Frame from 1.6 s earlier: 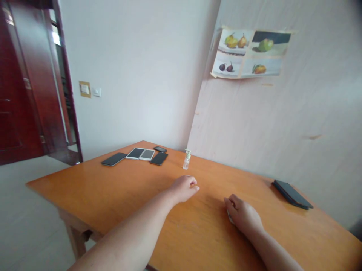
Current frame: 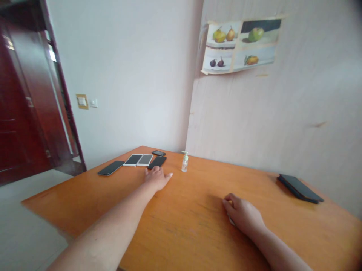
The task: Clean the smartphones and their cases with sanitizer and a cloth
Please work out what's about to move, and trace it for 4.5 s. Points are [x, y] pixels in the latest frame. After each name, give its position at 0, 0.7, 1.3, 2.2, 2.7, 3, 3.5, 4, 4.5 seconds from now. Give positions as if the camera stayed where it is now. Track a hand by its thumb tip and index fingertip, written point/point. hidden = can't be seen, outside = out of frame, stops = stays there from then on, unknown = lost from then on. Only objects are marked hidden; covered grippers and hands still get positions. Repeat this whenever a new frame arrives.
black smartphone: [158, 162] [158, 168] [160, 187] [169, 187] [187, 178] [197, 177] [214, 191] [210, 205] [208, 211]
clear brownish phone case: hidden hidden hidden hidden [188, 179] [198, 178] [215, 191] [212, 205] [211, 211]
left hand: [171, 173]/[163, 172] [179, 186]/[166, 180] [193, 221]/[176, 208] [173, 200]/[168, 185] [181, 174]/[191, 176] [192, 174]/[202, 173] [217, 208]/[210, 180] [210, 180]/[213, 178] [208, 178]/[209, 186]
right hand: [226, 202]/[226, 205] [227, 201]/[226, 202] [226, 203]/[225, 204] [226, 204]/[225, 202] [228, 195]/[226, 189] [228, 193]/[225, 189] [232, 188]/[223, 190] [231, 193]/[219, 191] [233, 190]/[223, 196]

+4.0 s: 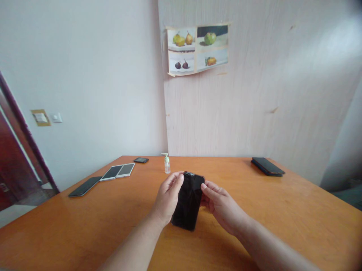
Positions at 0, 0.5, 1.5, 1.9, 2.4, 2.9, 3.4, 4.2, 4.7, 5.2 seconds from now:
black smartphone: [188, 201] [188, 207] [190, 214] [186, 210] [186, 210] [184, 214] [186, 217] [210, 181] [214, 177] [213, 178]
clear brownish phone case: [188, 201] [188, 207] [190, 214] [186, 210] [186, 210] [184, 214] [185, 217] [176, 193] [182, 182] [189, 194]
left hand: [184, 177]/[188, 175] [183, 176]/[186, 183] [184, 179]/[185, 190] [181, 177]/[180, 188] [182, 177]/[182, 186] [183, 177]/[187, 184] [185, 178]/[186, 186] [163, 170]/[165, 179] [167, 177]/[164, 179] [181, 184]/[178, 192]
right hand: [203, 185]/[194, 186] [205, 182]/[199, 190] [202, 184]/[202, 194] [203, 187]/[204, 191] [198, 190]/[196, 184] [197, 195]/[194, 182] [197, 198]/[197, 189] [227, 170]/[230, 179] stops

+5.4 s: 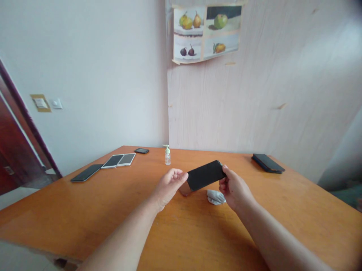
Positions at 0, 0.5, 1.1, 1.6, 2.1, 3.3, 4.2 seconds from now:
black smartphone: [205, 175] [211, 172] [207, 177] [198, 189] [193, 195] [189, 189] [183, 198]
clear brownish phone case: [186, 189] [189, 185] [166, 175] [168, 174] [172, 176] stops
left hand: [187, 175]/[185, 175] [193, 199]/[187, 178] [169, 184]/[161, 174] [166, 187]/[163, 180] [192, 187]/[185, 176] [192, 202]/[187, 186] [173, 169]/[172, 170]
right hand: [223, 166]/[224, 174] [229, 165]/[230, 173] [224, 168]/[224, 175] [212, 172]/[215, 183] [206, 176]/[208, 188] [213, 172]/[214, 178] [212, 192]/[215, 194]

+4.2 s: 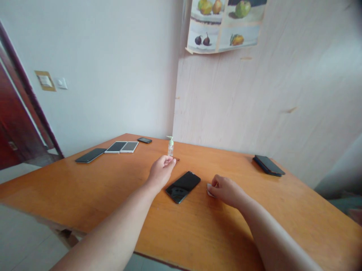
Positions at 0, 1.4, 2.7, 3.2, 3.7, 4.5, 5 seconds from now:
small light gray cloth: [210, 190] [173, 183] stops
small sanitizer pump bottle: [170, 147] [168, 147] [195, 190] [193, 190] [194, 189] stops
left hand: [176, 160]/[174, 161] [153, 153]/[155, 156] [155, 153]/[157, 156] stops
right hand: [211, 186]/[214, 188] [169, 149]/[177, 144] [197, 190]/[198, 173] [192, 190]/[194, 179] [195, 190]/[195, 177] [196, 191]/[192, 181] [196, 190]/[193, 180]

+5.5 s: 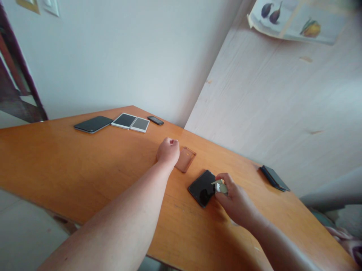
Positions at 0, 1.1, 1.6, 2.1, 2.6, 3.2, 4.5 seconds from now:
small sanitizer pump bottle: [225, 193] [226, 192] [227, 191] [228, 188] [223, 162] [204, 140] [197, 139]
right hand: [219, 192]/[216, 183] [220, 192]/[216, 182] [221, 191]/[218, 181] [222, 187]/[222, 172] [219, 155]/[223, 155] [201, 138]/[207, 133] [200, 147]/[203, 142]

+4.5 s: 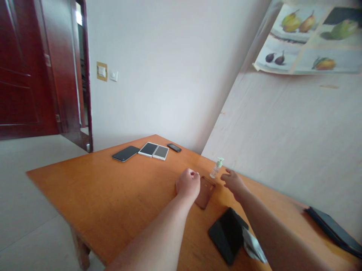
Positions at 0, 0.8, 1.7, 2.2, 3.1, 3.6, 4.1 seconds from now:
black smartphone: [228, 234] [228, 234] [228, 234] [228, 234] [228, 234] [228, 234] [234, 229]
small light gray cloth: [254, 245] [254, 245] [254, 245] [249, 241] [257, 238] [266, 239] [272, 225]
left hand: [196, 174]/[195, 176] [203, 181]/[199, 182] [203, 198]/[200, 183] [221, 208]/[217, 201] [261, 238]/[258, 240] [273, 237]/[263, 235] [247, 247]/[231, 217]
right hand: [220, 176]/[223, 170] [271, 234]/[280, 254] [265, 234]/[266, 246] [256, 244]/[251, 236] [268, 234]/[265, 236] [270, 240]/[261, 239] [278, 228]/[271, 225]

